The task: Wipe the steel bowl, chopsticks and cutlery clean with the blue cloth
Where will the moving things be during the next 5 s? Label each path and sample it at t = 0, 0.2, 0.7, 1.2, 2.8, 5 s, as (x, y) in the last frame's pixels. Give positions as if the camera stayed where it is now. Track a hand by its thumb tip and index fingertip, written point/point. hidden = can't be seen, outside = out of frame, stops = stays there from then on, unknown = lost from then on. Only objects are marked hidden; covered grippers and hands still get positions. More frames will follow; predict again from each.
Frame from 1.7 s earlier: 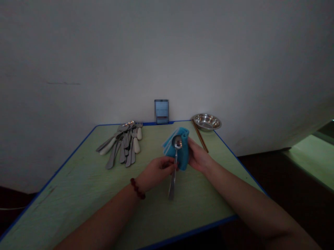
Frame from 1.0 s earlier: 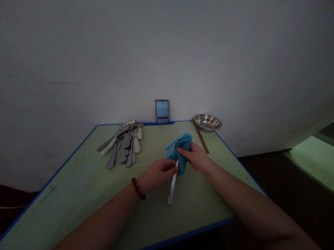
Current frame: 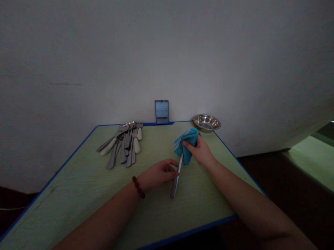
blue cloth: (186, 143) (187, 142) (193, 135) (202, 129) (234, 135) (236, 134)
steel spoon: (179, 169) (180, 167) (183, 165) (183, 160) (194, 132) (195, 127)
left hand: (180, 175)/(180, 170) (181, 174)/(180, 168) (184, 172)/(183, 167) (184, 168)/(182, 163) (196, 131)/(196, 132) (200, 132)/(198, 132)
right hand: (184, 142)/(186, 137) (185, 140)/(187, 136) (189, 138)/(190, 132) (199, 130)/(201, 123) (233, 133)/(235, 130) (236, 133)/(237, 129)

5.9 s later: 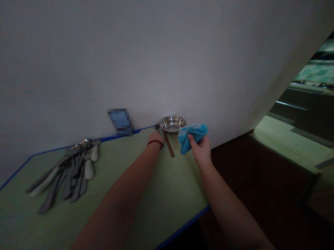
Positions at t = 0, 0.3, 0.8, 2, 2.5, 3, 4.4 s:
blue cloth: (192, 136) (192, 136) (189, 138) hidden hidden (143, 163) (145, 161)
steel spoon: (160, 134) (160, 134) (160, 135) (150, 139) stops
left hand: (164, 135)/(161, 134) (163, 135)/(161, 135) (163, 137)/(159, 137) (135, 162)/(139, 162) (96, 175)/(102, 174) (71, 173)/(72, 179) (84, 167)/(79, 173)

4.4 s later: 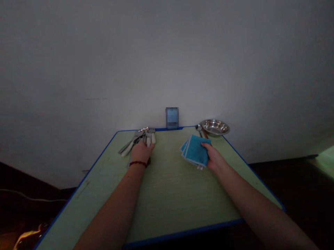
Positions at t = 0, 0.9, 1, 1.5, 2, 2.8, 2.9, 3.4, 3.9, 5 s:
blue cloth: (196, 151) (195, 151) (195, 151) (192, 150) (190, 154) (189, 149) (189, 147) (187, 141) (186, 141) (184, 142)
white-handled fork: (149, 141) (158, 137) (158, 138) (165, 142) (167, 142) (169, 143) (169, 143) (176, 147) (178, 150) (181, 152)
left hand: (153, 144)/(148, 147) (158, 144)/(158, 145) (159, 145)/(160, 146) (165, 149)/(166, 149) (169, 151)/(168, 150) (171, 152)/(169, 152) (171, 152)/(170, 153) (178, 156)/(175, 157) (181, 158)/(178, 159) (184, 161)/(180, 162)
right hand: (200, 145)/(198, 143) (200, 145)/(197, 143) (199, 146)/(196, 143) (198, 146)/(196, 144) (195, 148)/(192, 146) (196, 144)/(193, 141) (195, 141)/(192, 139) (193, 139)/(188, 136) stops

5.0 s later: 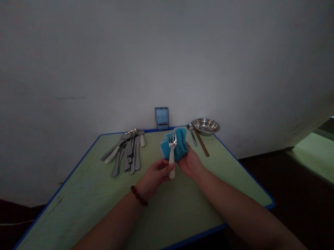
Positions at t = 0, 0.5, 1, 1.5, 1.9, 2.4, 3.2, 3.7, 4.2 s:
white-handled fork: (172, 156) (172, 157) (173, 159) (174, 159) (174, 160) stops
left hand: (175, 165)/(171, 167) (176, 167)/(173, 167) (176, 167)/(173, 168) (177, 168)/(173, 169) (178, 170)/(174, 170) stops
right hand: (183, 141)/(177, 138) (177, 144)/(175, 145) (175, 146)/(175, 145) (174, 146)/(174, 145) (174, 147)/(174, 145) (176, 146)/(176, 143) (178, 144)/(179, 140) (176, 146)/(176, 143) (174, 148)/(174, 144)

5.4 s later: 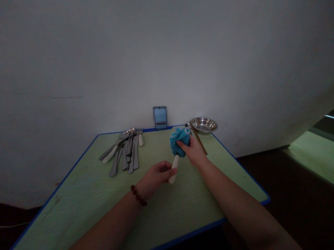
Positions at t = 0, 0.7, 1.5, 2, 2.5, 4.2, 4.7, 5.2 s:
blue cloth: (180, 142) (175, 146) (177, 145) hidden hidden hidden hidden (186, 136)
white-handled fork: (176, 160) (175, 159) (175, 159) (176, 160) (177, 160) (177, 161) (176, 159) (170, 153)
left hand: (178, 170)/(174, 173) (178, 169)/(174, 170) (178, 169)/(173, 171) (177, 169)/(174, 172) (178, 170)/(174, 172) (179, 171)/(174, 172) (178, 169)/(173, 171) (173, 162)/(170, 165)

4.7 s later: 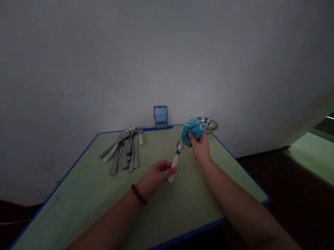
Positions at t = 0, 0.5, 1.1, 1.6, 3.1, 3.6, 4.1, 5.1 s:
blue cloth: hidden (187, 135) (177, 143) (176, 147) hidden (182, 140) (183, 139) (185, 136)
white-handled fork: (176, 158) (170, 152) (171, 153) (174, 158) (174, 157) (175, 157) (176, 158) (170, 149)
left hand: (178, 168)/(174, 170) (173, 161)/(170, 164) (174, 162)/(171, 163) (177, 166)/(174, 167) (175, 168)/(171, 166) (175, 169)/(172, 169) (176, 171)/(173, 171) (169, 158)/(173, 157)

